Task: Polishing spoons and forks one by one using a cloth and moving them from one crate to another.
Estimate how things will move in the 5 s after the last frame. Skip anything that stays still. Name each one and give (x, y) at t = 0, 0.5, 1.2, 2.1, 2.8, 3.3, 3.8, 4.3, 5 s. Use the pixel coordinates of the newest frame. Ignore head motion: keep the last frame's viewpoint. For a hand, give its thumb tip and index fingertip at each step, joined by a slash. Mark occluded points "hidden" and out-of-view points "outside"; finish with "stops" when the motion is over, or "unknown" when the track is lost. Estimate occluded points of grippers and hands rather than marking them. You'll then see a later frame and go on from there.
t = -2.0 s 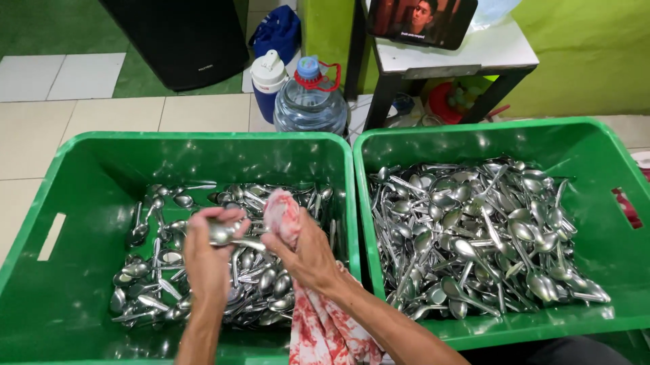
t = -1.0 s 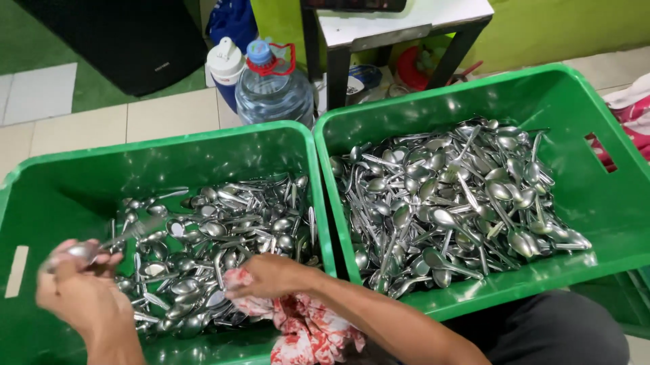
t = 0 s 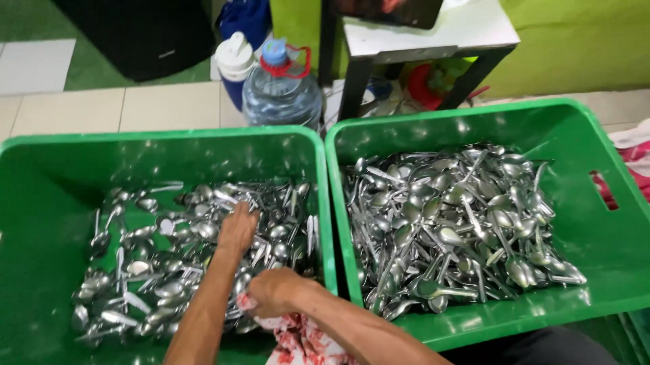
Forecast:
red and white patterned cloth: (300, 340) (290, 326) (288, 325) (300, 293) (305, 285) (302, 308) (305, 300) (307, 287) (302, 315)
metal spoon: hidden hidden hidden (239, 200) (245, 209) (249, 232) (260, 228) (266, 222) (250, 220)
left hand: (244, 224)/(253, 216) (243, 225)/(251, 223) (221, 250)/(223, 256) (229, 234)/(238, 225) (233, 249)/(242, 235) (250, 245)/(258, 259) (254, 248)/(260, 257) (249, 247)/(265, 253) (240, 248)/(252, 254)
right hand: (247, 317)/(269, 311) (250, 307)/(267, 304) (243, 304)/(262, 298) (261, 223)/(267, 218) (289, 207)/(290, 190) (263, 224)/(263, 218) (272, 211)/(271, 206) (303, 184)/(299, 187) (250, 242)/(238, 222)

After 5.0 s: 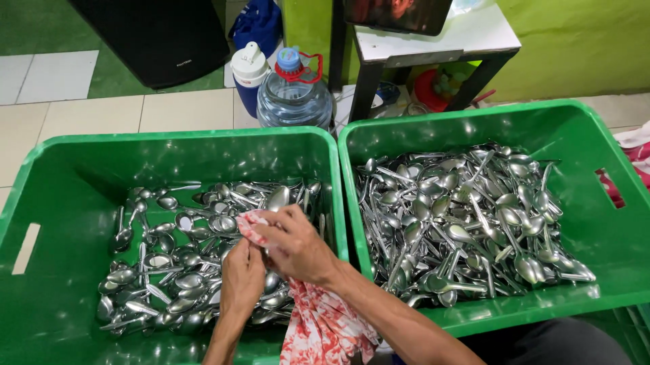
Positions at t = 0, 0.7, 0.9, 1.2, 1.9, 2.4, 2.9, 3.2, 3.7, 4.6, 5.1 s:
red and white patterned cloth: (317, 309) (319, 302) (318, 314) (318, 306) (323, 281) (323, 281) (321, 287) (314, 324) (322, 287) stops
metal spoon: (266, 218) (280, 223) (275, 206) (277, 202) (279, 211) (288, 220) (281, 223) (271, 209) (280, 226) (266, 189) (271, 185)
left hand: (256, 245)/(267, 251) (263, 244)/(275, 261) (263, 244)/(273, 257) (262, 245)/(269, 260) (255, 252)/(263, 267) (267, 248)/(278, 263) (258, 246)/(269, 261) (253, 246)/(263, 241) (249, 251)/(256, 268) (299, 253)/(299, 255) (302, 248)/(288, 251)
right hand: (267, 238)/(256, 219) (277, 219)/(272, 203) (270, 234)/(256, 218) (277, 217)/(263, 203) (322, 182)/(317, 184) (309, 183)/(307, 171) (313, 192)/(306, 175) (264, 243)/(252, 228) (319, 190)/(305, 176) (297, 198)/(292, 187) (300, 195)/(296, 183)

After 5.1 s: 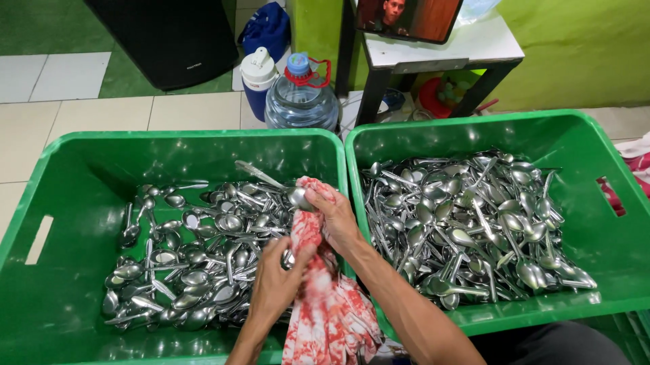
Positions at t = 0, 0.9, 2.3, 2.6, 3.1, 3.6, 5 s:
red and white patterned cloth: (323, 289) (324, 299) (318, 304) (315, 302) (316, 311) (319, 324) (310, 321)
metal spoon: (276, 184) (283, 235) (253, 199) (250, 229) (247, 203) (226, 210) hidden
left hand: (306, 245)/(292, 249) (273, 240)/(283, 262) (255, 229)/(250, 208) (236, 226)/(253, 213) (259, 220)/(263, 197) (226, 219)/(253, 205) unknown
right hand: (304, 194)/(300, 183) (303, 204)/(291, 195) (279, 235)/(279, 246) (282, 233)/(275, 239) (261, 249)/(255, 243) (253, 249)/(246, 242) (282, 259)/(275, 248)

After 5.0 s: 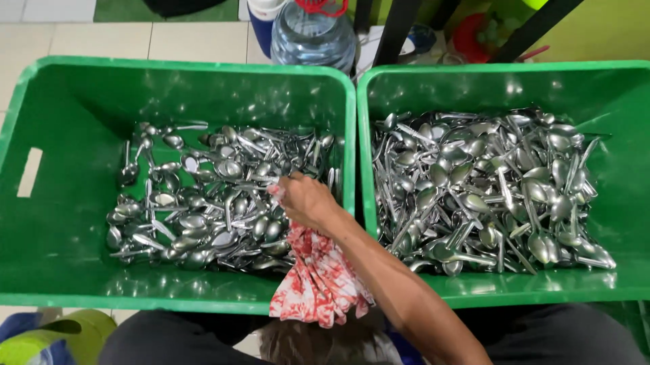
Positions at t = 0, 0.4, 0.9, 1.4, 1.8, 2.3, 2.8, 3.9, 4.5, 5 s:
red and white patterned cloth: (315, 269) (322, 273) (321, 247) (319, 245) (326, 237) (329, 243) (334, 247) (331, 257) (334, 256) (333, 250)
metal spoon: hidden hidden hidden hidden (248, 155) (287, 170) (277, 167) (298, 180) (288, 171) (294, 174)
right hand: (289, 206)/(283, 194) (302, 164)/(293, 149) (294, 161)/(295, 151) (298, 160)/(296, 145) (320, 155)/(315, 133) (311, 160)/(312, 147) (312, 165)/(303, 153) (308, 153)/(312, 149) (306, 164)/(303, 158) (317, 152)/(319, 148)

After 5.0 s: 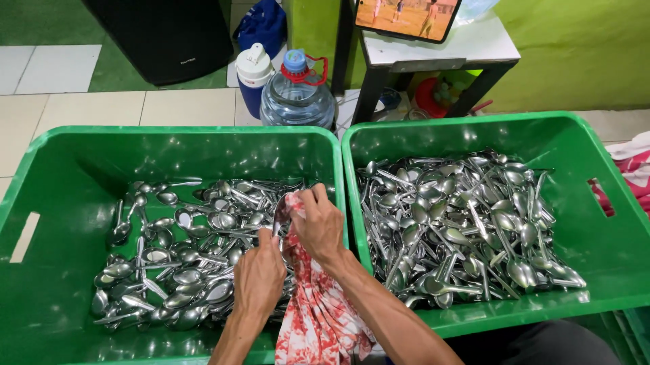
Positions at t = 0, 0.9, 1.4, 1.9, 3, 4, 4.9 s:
metal spoon: (276, 225) (266, 219) (261, 232) (278, 229) (257, 204) (283, 237) (268, 221)
left hand: (277, 242)/(276, 245) (253, 233)/(265, 236) (264, 232)/(282, 238) (270, 246)/(276, 240) (268, 220)/(271, 206) (275, 239)/(281, 258) (276, 231)/(270, 220)
right hand: (297, 203)/(299, 200) (313, 193)/(309, 186) (277, 212)/(274, 211) (277, 211)/(279, 207) (287, 207)/(276, 207) (292, 205)/(283, 201) (298, 205)/(298, 200)

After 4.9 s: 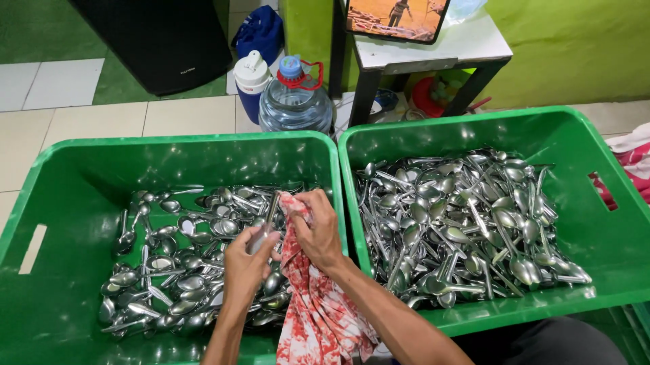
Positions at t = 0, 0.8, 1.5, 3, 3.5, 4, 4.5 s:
red and white patterned cloth: (315, 294) (316, 308) (316, 299) (311, 319) (311, 325) (307, 315) (309, 314)
metal spoon: (266, 225) (269, 235) (268, 227) (221, 227) (234, 214) (241, 216) (257, 222)
left hand: (273, 235)/(268, 224) (258, 233)/(273, 233) (260, 236)/(262, 221) (216, 221)/(229, 211) (216, 219)/(235, 200) (240, 218)/(255, 212) (257, 220)/(262, 202)
right hand: (295, 208)/(294, 203) (286, 214)/(284, 212) (293, 205)/(289, 208) (266, 234)/(259, 234) (247, 250)/(241, 236) (256, 235)/(245, 237) (263, 253)/(262, 251)

